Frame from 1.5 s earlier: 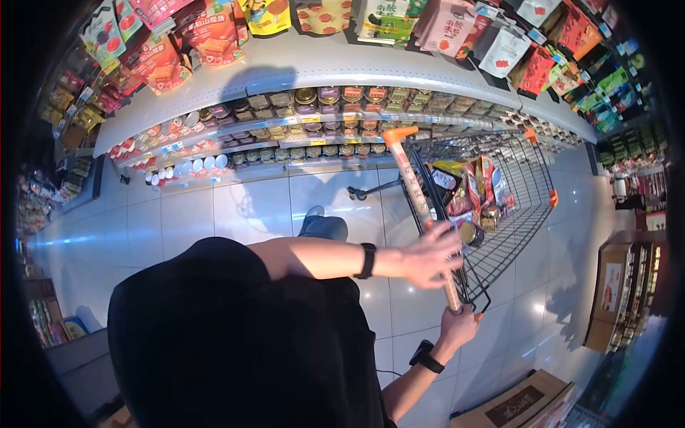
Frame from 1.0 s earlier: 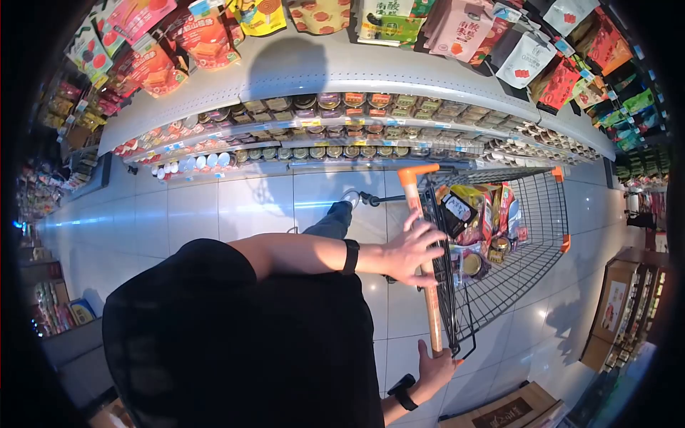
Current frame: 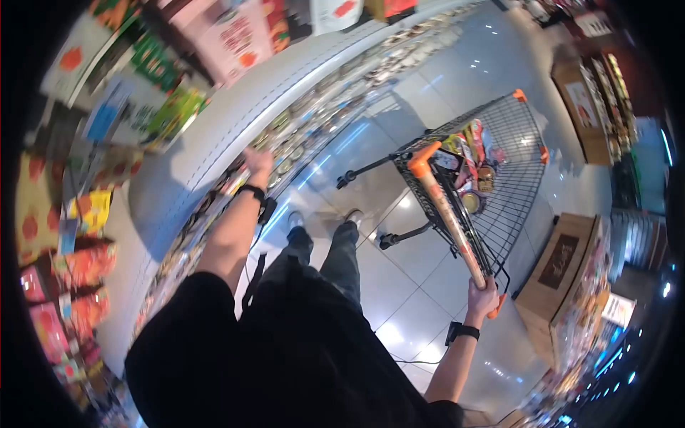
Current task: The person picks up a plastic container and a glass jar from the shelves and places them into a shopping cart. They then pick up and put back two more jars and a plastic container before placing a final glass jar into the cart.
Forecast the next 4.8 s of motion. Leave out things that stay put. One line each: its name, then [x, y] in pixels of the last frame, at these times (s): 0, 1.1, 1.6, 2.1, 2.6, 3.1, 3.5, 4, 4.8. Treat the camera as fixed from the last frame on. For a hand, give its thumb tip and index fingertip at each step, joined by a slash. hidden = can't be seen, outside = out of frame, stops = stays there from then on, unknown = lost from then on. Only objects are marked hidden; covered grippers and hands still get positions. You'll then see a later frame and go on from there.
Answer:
shopping cart with orange corners: [476, 187] [479, 177] stops
gold-lidded jar with green label: hidden hidden hidden [252, 145] [250, 149] [257, 170] [343, 167] [401, 242] [405, 259]
gold-lidded jar of dried fruit: hidden hidden hidden hidden hidden hidden [287, 136] [322, 204] [322, 204]
left hand: [265, 144]/[246, 143] [236, 142]/[241, 142] [256, 154]/[242, 146] [240, 144]/[242, 141] [232, 144]/[240, 144] [249, 179]/[258, 176] [305, 161]/[336, 154] [390, 238]/[395, 226] [391, 303]/[381, 244]
right hand: [473, 281]/[482, 284] [473, 244]/[480, 250] [473, 242]/[481, 248] [472, 246]/[480, 252] [471, 245]/[480, 251] [474, 238]/[482, 248] [472, 235]/[481, 245] [392, 267]/[423, 222] [423, 282]/[415, 243]

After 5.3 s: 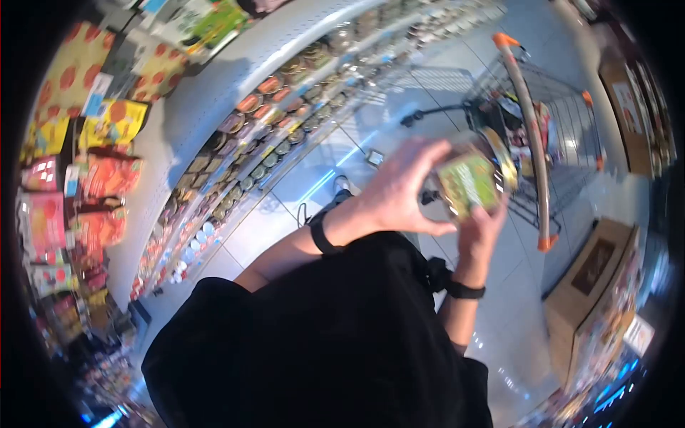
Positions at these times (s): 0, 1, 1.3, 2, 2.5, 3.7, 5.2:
gold-lidded jar of dried fruit: [375, 157] [375, 157] [375, 157] [372, 150] [381, 107] [306, 55] hidden
left hand: [448, 222]/[449, 144] [364, 223]/[354, 217] [356, 218]/[336, 207] [359, 221]/[335, 200] [382, 124]/[364, 109] [312, 53]/[295, 54] [330, 74]/[316, 65]
right hand: [477, 204]/[495, 172] [553, 16]/[563, 9] [378, 89]/[384, 81] [375, 153]/[380, 148] [394, 119]/[393, 104] [326, 79]/[330, 64] [353, 17]/[373, 2]

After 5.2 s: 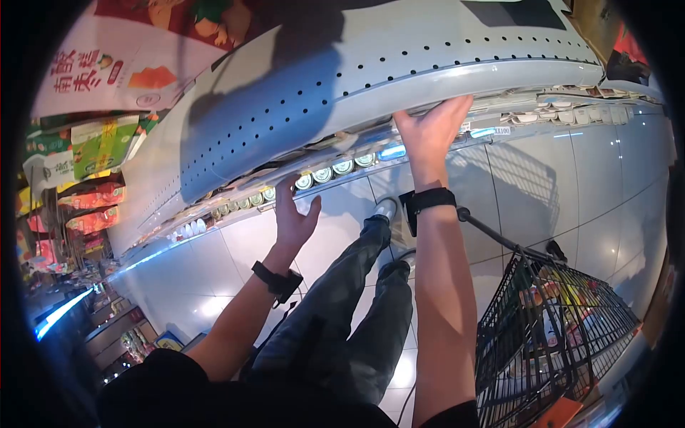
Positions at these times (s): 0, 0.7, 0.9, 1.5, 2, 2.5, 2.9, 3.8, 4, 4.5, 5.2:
shopping cart with orange corners: [551, 337] [551, 337] [551, 337] [551, 337] [551, 337] [550, 338] [548, 343] [548, 343] [544, 348] [544, 350] [539, 351]
clear plastic box of tan snacks: hidden [469, 276] outside outside outside [535, 410] [549, 358] [512, 363] stops
left hand: [317, 198]/[299, 175] [353, 285]/[351, 254] outside unknown
right hand: [395, 98]/[454, 75] [441, 331]/[504, 304] outside unknown

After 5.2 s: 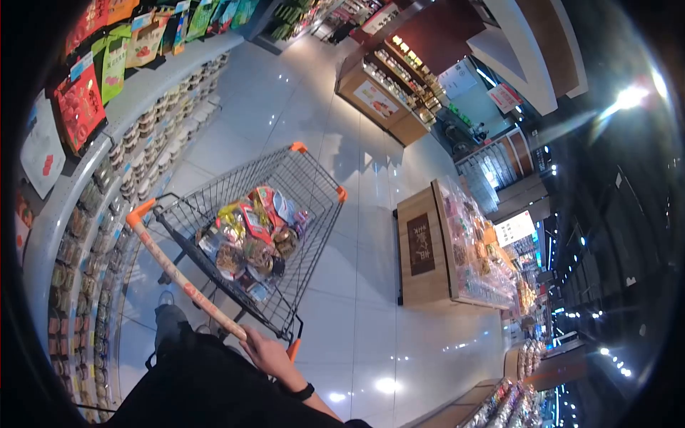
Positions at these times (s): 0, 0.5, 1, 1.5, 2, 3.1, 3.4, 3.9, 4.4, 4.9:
shopping cart with orange corners: [252, 241] [254, 230] [259, 227] [259, 225] [263, 219] [302, 162] [310, 151] [317, 141] [317, 135] [317, 135]
left hand: [264, 307]/[262, 303] [219, 274]/[212, 274] [140, 288]/[131, 293] [214, 408]/[226, 408] unknown
right hand: [243, 343]/[244, 327] [235, 340]/[248, 337] [239, 340]/[253, 342] [238, 336]/[258, 342] [244, 294]/[260, 299] [292, 187]/[309, 193] [304, 170]/[318, 176] [317, 154]/[324, 158] [310, 151]/[318, 153] [311, 152]/[319, 155]

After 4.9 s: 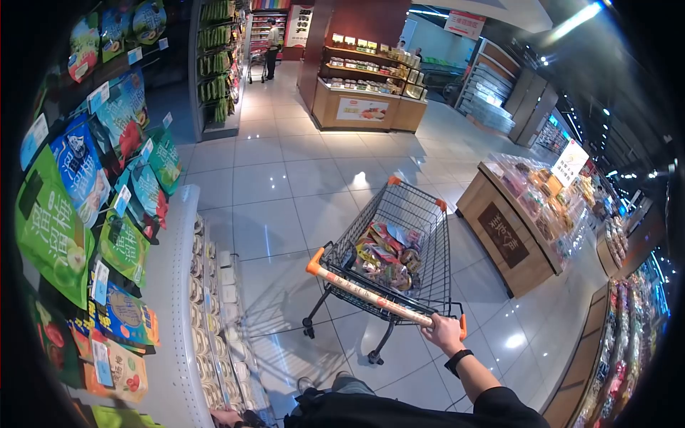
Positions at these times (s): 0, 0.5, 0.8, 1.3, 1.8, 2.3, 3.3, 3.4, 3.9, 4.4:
shopping cart with orange corners: [387, 260] [389, 260] [391, 258] [392, 256] [392, 256] [392, 256] [392, 256] [392, 256] [393, 246] [398, 233]
plastic container with cream lid: hidden hidden [220, 410] [283, 358] [378, 338] [375, 351] [429, 305] [437, 289] [407, 260] [418, 238]
left hand: [204, 408]/[209, 406] [209, 411]/[215, 406] [221, 418]/[226, 411] [256, 372]/[265, 358] [357, 363]/[342, 327] [369, 380]/[338, 314] [362, 343]/[349, 318] [368, 333]/[358, 314] [386, 310]/[373, 293] [385, 295]/[375, 284]
right hand: [423, 329]/[434, 325] [426, 329]/[437, 325] [427, 329]/[438, 325] [379, 362]/[396, 316] [389, 362]/[404, 305] [403, 366]/[393, 315] [450, 312]/[436, 296] [453, 291]/[445, 278] [407, 254]/[415, 258] [408, 241]/[426, 246]

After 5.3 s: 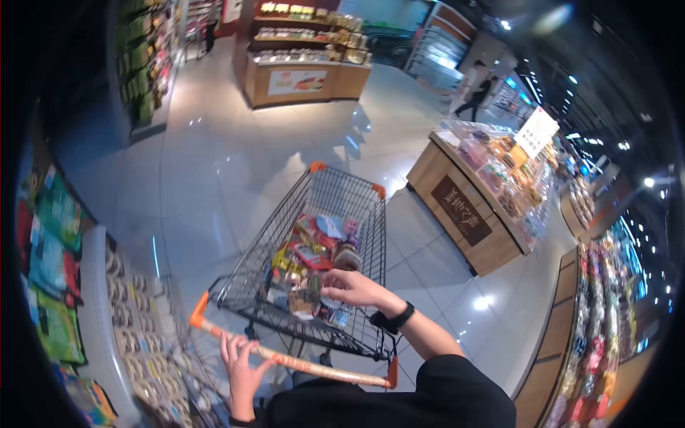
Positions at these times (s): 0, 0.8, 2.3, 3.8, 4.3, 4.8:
shopping cart with orange corners: [312, 267] [304, 271] [309, 266] [266, 231] [266, 213] [277, 208]
left hand: [275, 362]/[256, 346] [251, 389]/[239, 383] [252, 427]/outside [121, 341]/[122, 341] [121, 335]/[123, 332] [133, 326]/[139, 323]
right hand: [324, 293]/[325, 284] [311, 360]/[312, 338] [304, 345]/[306, 326] [254, 280]/[254, 273] [238, 277]/[239, 268] [238, 274]/[239, 266]

